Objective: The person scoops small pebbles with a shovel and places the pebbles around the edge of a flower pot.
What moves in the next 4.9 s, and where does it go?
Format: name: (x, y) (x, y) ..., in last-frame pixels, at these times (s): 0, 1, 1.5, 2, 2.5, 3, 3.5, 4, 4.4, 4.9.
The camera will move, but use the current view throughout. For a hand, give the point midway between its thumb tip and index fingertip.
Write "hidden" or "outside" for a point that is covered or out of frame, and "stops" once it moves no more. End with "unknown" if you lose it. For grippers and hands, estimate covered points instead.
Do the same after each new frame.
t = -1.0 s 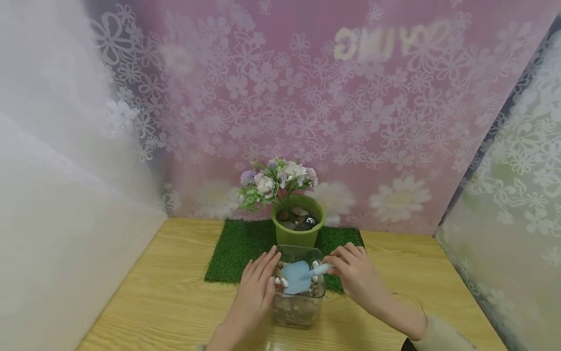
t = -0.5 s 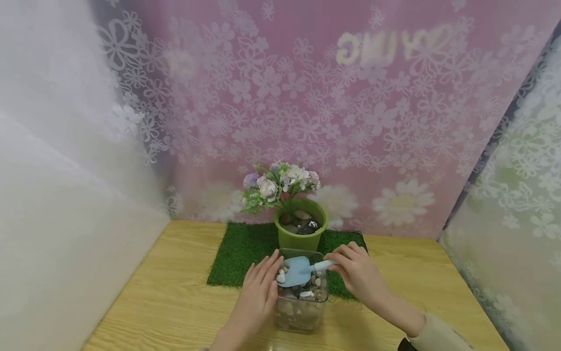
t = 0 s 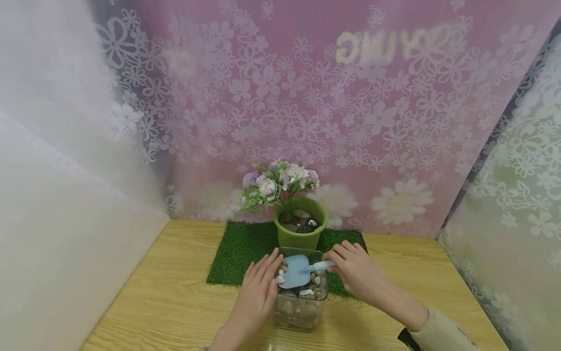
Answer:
small light blue shovel: (304, 270) (307, 269) (319, 272) (329, 268) (334, 237) (331, 216) (325, 211) (328, 214) (330, 226) (319, 256)
right hand: (331, 264) (333, 267) (344, 270) (354, 267) (361, 240) (352, 217) (348, 209) (354, 215) (359, 225) (344, 242)

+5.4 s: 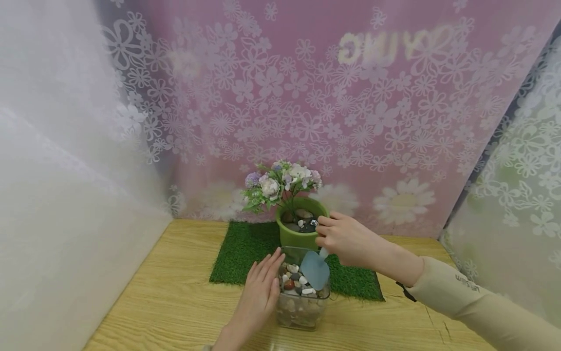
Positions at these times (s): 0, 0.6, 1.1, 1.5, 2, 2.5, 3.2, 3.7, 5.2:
small light blue shovel: (317, 265) (314, 271) (318, 272) (316, 276) (311, 275) (311, 274) (307, 269) (307, 271) (330, 258)
right hand: (333, 244) (329, 252) (342, 260) (336, 263) (334, 261) (332, 263) (333, 259) (331, 262) (358, 255)

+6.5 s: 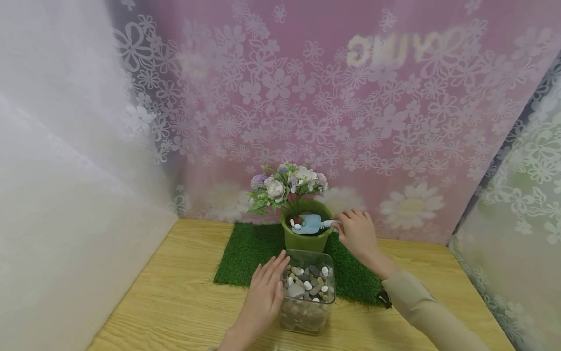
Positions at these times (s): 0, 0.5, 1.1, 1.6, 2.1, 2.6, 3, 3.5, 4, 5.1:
small light blue shovel: (316, 224) (309, 217) (328, 220) (341, 222) (338, 235) (328, 262) (326, 271) (325, 267) (321, 270) (316, 272)
right hand: (337, 221) (331, 212) (351, 218) (367, 219) (364, 226) (350, 244) (339, 250) (344, 251) (337, 255) (338, 263)

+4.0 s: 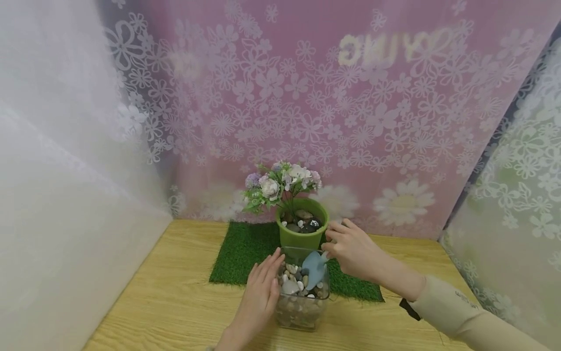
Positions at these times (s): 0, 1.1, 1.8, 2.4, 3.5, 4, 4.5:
small light blue shovel: (316, 266) (311, 269) (311, 267) (317, 267) (333, 245) (338, 216) (329, 210)
right hand: (331, 251) (332, 259) (333, 258) (342, 261) (362, 243) (363, 214) (348, 205)

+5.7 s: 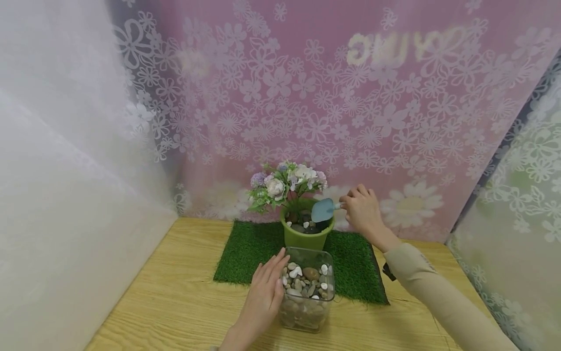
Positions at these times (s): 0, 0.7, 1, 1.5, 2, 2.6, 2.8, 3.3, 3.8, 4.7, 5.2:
small light blue shovel: (327, 209) (338, 220) (336, 231) (323, 261) (317, 269) (313, 268) (315, 267) (314, 269) (327, 269) (337, 249) (343, 219)
right hand: (346, 202) (364, 215) (363, 222) (345, 245) (335, 257) (336, 259) (338, 259) (337, 262) (354, 266) (367, 246) (370, 218)

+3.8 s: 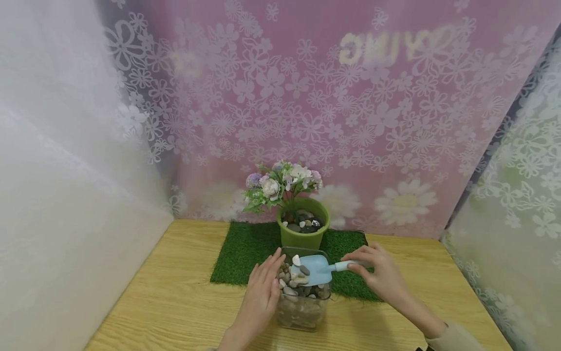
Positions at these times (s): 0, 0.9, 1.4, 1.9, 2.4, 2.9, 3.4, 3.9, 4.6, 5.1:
small light blue shovel: (323, 268) (333, 248) (338, 217) (341, 211) (337, 203) (333, 199) (335, 217) (327, 240) (319, 268) (319, 270)
right hand: (350, 264) (362, 244) (365, 216) (363, 207) (356, 198) (351, 194) (360, 213) (351, 228) (333, 248) (335, 251)

